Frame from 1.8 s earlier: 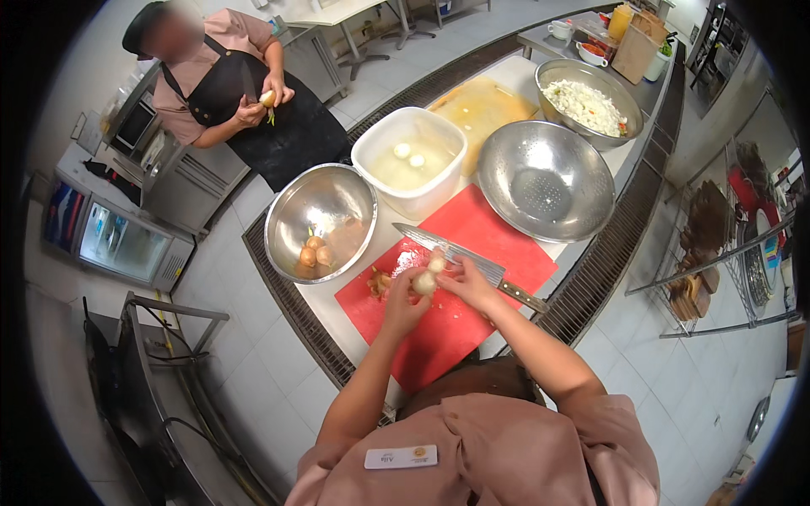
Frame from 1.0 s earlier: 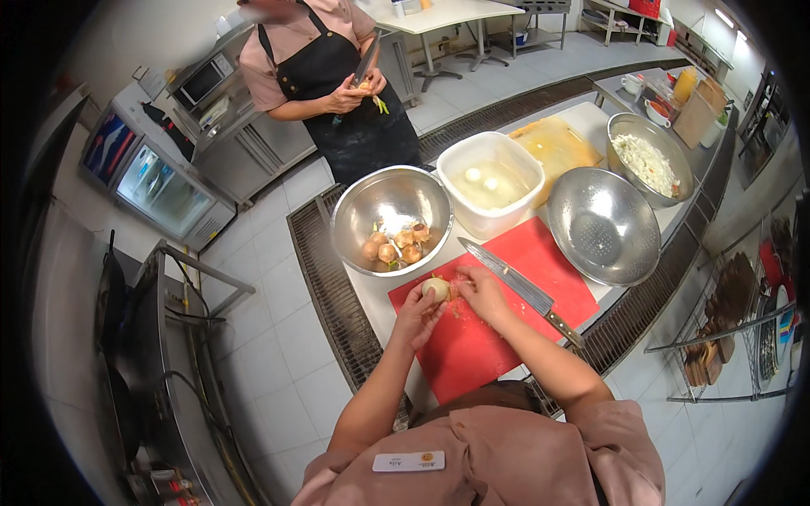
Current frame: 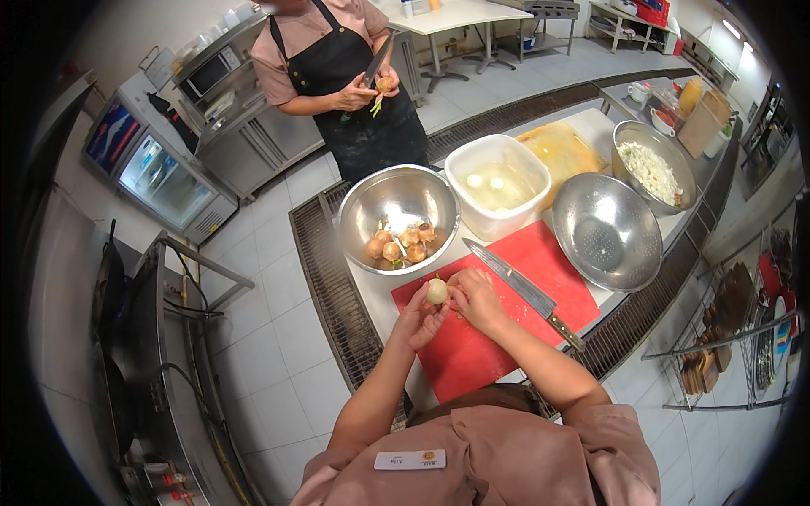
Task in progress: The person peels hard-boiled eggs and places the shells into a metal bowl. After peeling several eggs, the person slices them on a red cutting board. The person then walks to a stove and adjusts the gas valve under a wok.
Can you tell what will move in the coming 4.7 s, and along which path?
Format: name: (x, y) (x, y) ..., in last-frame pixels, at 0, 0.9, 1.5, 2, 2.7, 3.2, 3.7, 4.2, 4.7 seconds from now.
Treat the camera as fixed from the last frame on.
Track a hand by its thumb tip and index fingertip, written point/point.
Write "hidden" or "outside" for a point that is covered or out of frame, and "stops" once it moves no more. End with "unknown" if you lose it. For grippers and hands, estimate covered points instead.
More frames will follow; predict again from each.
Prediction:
small pale onion: (437, 291) (443, 295) (441, 293) (447, 289) (443, 285) (449, 288) (459, 293) (447, 289) (443, 288)
left hand: (424, 284)/(441, 286) (431, 285)/(453, 291) (430, 281)/(451, 285) (450, 291)/(453, 276) (448, 290)/(445, 279) (450, 291)/(449, 280) (471, 294)/(465, 283) (439, 285)/(444, 277) (438, 282)/(441, 276)
right hand: (453, 288)/(453, 286) (460, 282)/(458, 271) (449, 281)/(449, 282) (467, 272)/(470, 272) (453, 286)/(452, 276) (465, 282)/(463, 280) (474, 281)/(471, 278) (478, 273)/(474, 271) (486, 268)/(485, 264)

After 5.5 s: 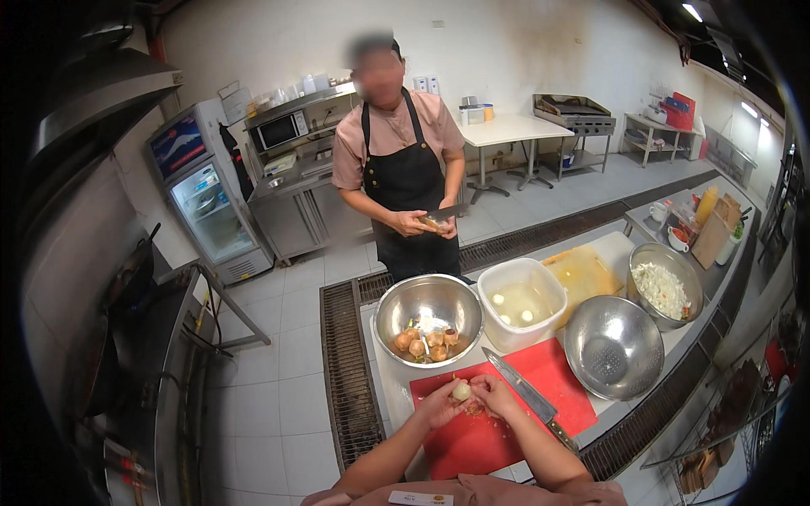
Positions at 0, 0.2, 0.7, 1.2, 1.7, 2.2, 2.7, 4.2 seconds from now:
small pale onion: (461, 391) (457, 392) (440, 390) (508, 312) hidden hidden hidden hidden
pile of onion peels: (473, 409) (473, 409) (473, 409) (473, 409) (459, 389) (472, 387) (464, 320) (449, 325)
left hand: (456, 383)/(466, 383) (461, 389)/(464, 387) (439, 378)/(448, 380) (458, 358)/(463, 356) (438, 409)/(439, 395) (438, 399)/(440, 393) (484, 436)/(490, 426) (438, 350)/(424, 328)
right hand: (471, 389)/(471, 384) (478, 392)/(474, 387) (476, 390)/(476, 382) (509, 315)/(509, 304) (468, 386)/(476, 366) (471, 396)/(467, 384) (467, 311)/(471, 301) (434, 326)/(439, 334)

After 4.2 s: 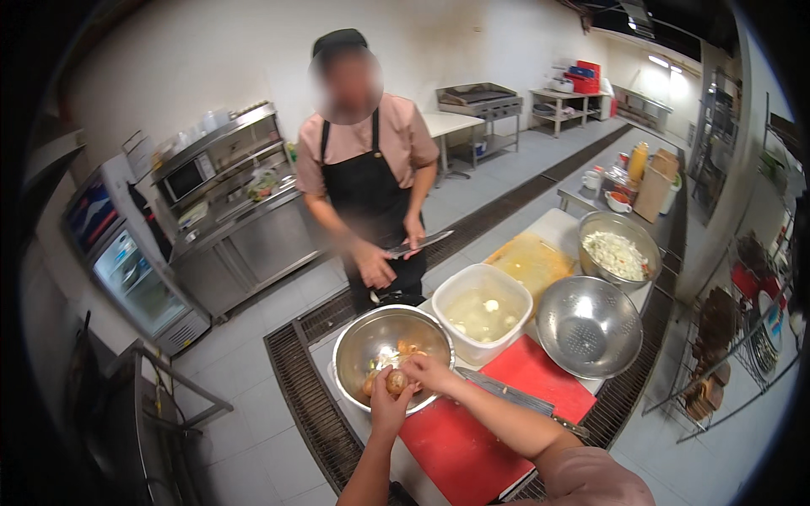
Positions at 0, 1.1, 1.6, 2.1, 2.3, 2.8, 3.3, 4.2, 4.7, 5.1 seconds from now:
small brown onion: (396, 382) (473, 448) (475, 430) (487, 428) stops
wooden-handled chef's knife: (519, 400) hidden (518, 397) (518, 402) (512, 419) (504, 428) (497, 422) (506, 406) (502, 419) (502, 421)
left hand: (413, 390)/(391, 370) (489, 451)/(471, 435) (483, 439)/(471, 419) (494, 433)/(481, 418) (494, 436)/(481, 422) (494, 438)/(483, 424) (493, 437)/(482, 422) (482, 441)/(479, 423) (491, 436)/(481, 423) (489, 435)/(480, 421)
right hand: (400, 366)/(407, 371) (441, 365)/(436, 348) (539, 422)/(542, 405) (547, 428)/(551, 424) (540, 448)/(548, 446) (530, 456)/(537, 456) (521, 448)/(526, 448) (535, 439)/(542, 436) (529, 448)/(535, 444) (528, 449)/(533, 445)

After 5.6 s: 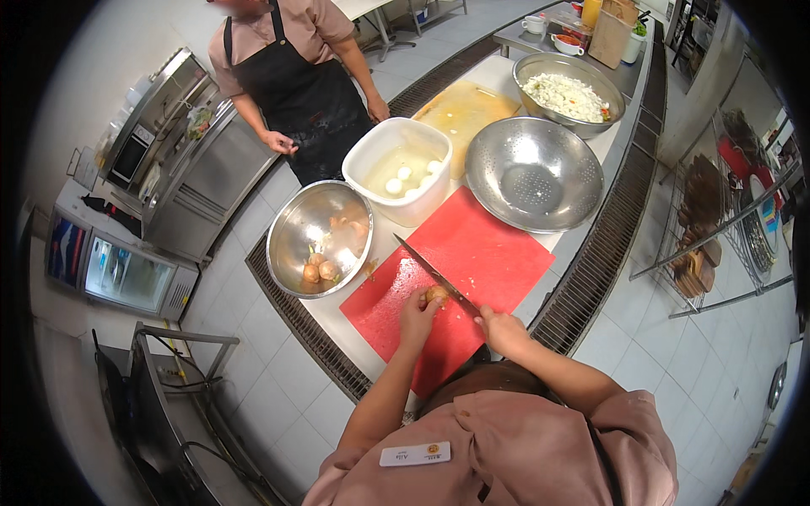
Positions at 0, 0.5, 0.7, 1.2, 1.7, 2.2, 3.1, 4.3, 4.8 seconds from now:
small brown onion: (435, 296) (435, 295) (433, 295) (435, 298) (433, 300) (429, 302) (324, 278) (314, 277) (304, 264)
wooden-handled chef's knife: (447, 285) (443, 287) (440, 286) (427, 275) (449, 273) (462, 264) stops
left hand: (439, 297)/(430, 288) (440, 296)/(428, 292) (439, 297)/(430, 294) (438, 300)/(432, 296) (435, 304)/(426, 294) (431, 311)/(419, 299) (315, 279)/(321, 265) (307, 275)/(313, 271) (293, 260)/(308, 253)
right hand: (479, 320)/(487, 317) (477, 321)/(481, 321) (476, 323)/(478, 321) (460, 311)/(461, 307) (476, 300)/(482, 295) (432, 306)/(432, 295) (342, 244)/(336, 241) (321, 263)/(318, 257) (319, 246)/(318, 240)

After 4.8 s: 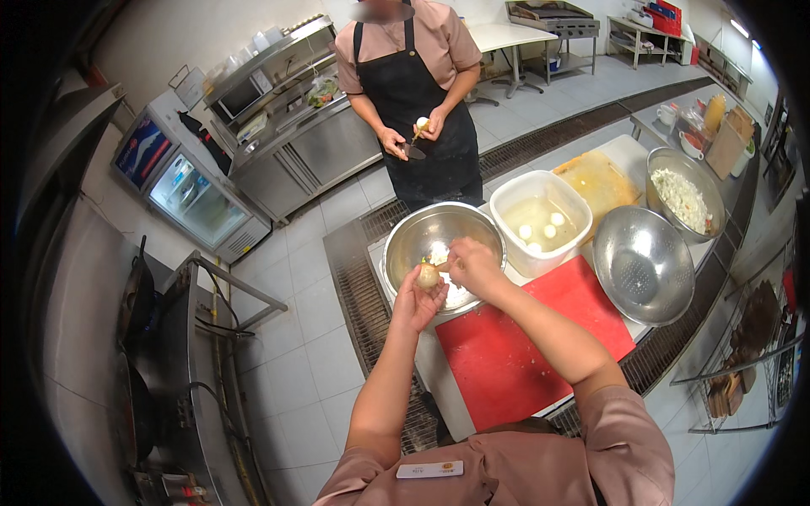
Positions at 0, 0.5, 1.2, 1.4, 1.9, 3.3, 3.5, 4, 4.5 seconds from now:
small brown onion: (428, 276) (431, 277) (427, 282) (424, 279) (505, 221) hidden hidden hidden hidden
small brown onion: hidden hidden hidden hidden hidden (492, 314) (508, 338) (504, 351) (510, 349)
wooden-handled chef's knife: (558, 325) (558, 325) (558, 325) (558, 325) (558, 325) (555, 328) (558, 328) (539, 348) (532, 357)
left hand: (417, 268)/(432, 267) (424, 269)/(437, 269) (432, 285)/(430, 272) (428, 283)/(424, 268) (426, 264)/(427, 261) (492, 310)/(493, 302) (514, 340)/(508, 330) (510, 357)/(500, 344) (514, 357)/(503, 345)
right hand: (452, 265)/(452, 260) (464, 243)/(465, 241) (484, 217)/(483, 216) (464, 225)/(462, 221) (497, 223)/(501, 212) (582, 362)/(584, 346) (575, 374)/(581, 359) (561, 388)/(567, 387) (549, 398)/(555, 399)

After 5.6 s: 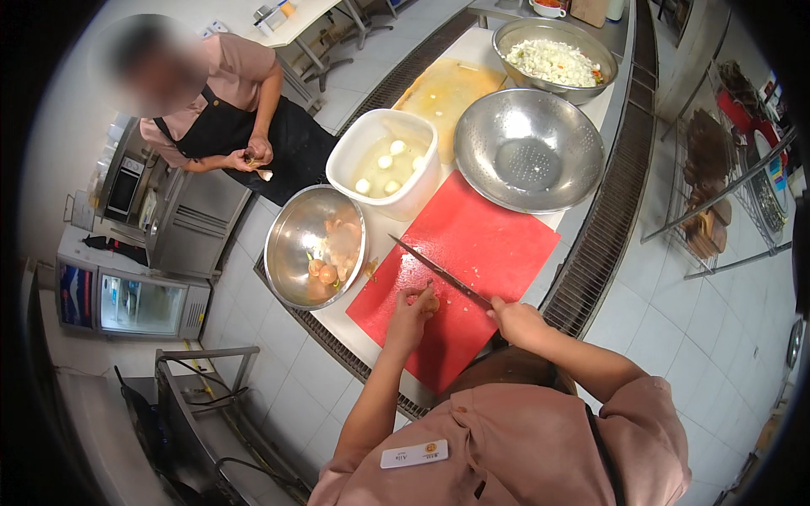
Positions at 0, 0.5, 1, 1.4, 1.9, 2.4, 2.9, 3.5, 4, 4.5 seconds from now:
small brown onion: (428, 302) (435, 302) (438, 302) (437, 299) (436, 303) (404, 297) (324, 273) (305, 270) stops
wooden-handled chef's knife: (451, 280) (447, 292) (443, 295) (436, 284) (452, 267) (448, 266) (448, 266) hidden hidden hidden
left hand: (434, 314)/(429, 294) (436, 306)/(425, 298) (441, 306)/(428, 299) (442, 305)/(432, 297) (442, 305)/(429, 295) (412, 301)/(395, 293) (322, 277)/(319, 271) (295, 281)/(301, 265) (285, 284)/(291, 267) (290, 277)/(298, 265)
right hand: (491, 314)/(501, 310) (486, 327)/(496, 324) (491, 330)/(492, 325) (474, 312)/(475, 306) (477, 291)/(485, 278) (415, 295)/(415, 290) (333, 280)/(319, 261) (311, 235)/(310, 232) (308, 240)/(308, 227) (310, 259)/(311, 253)

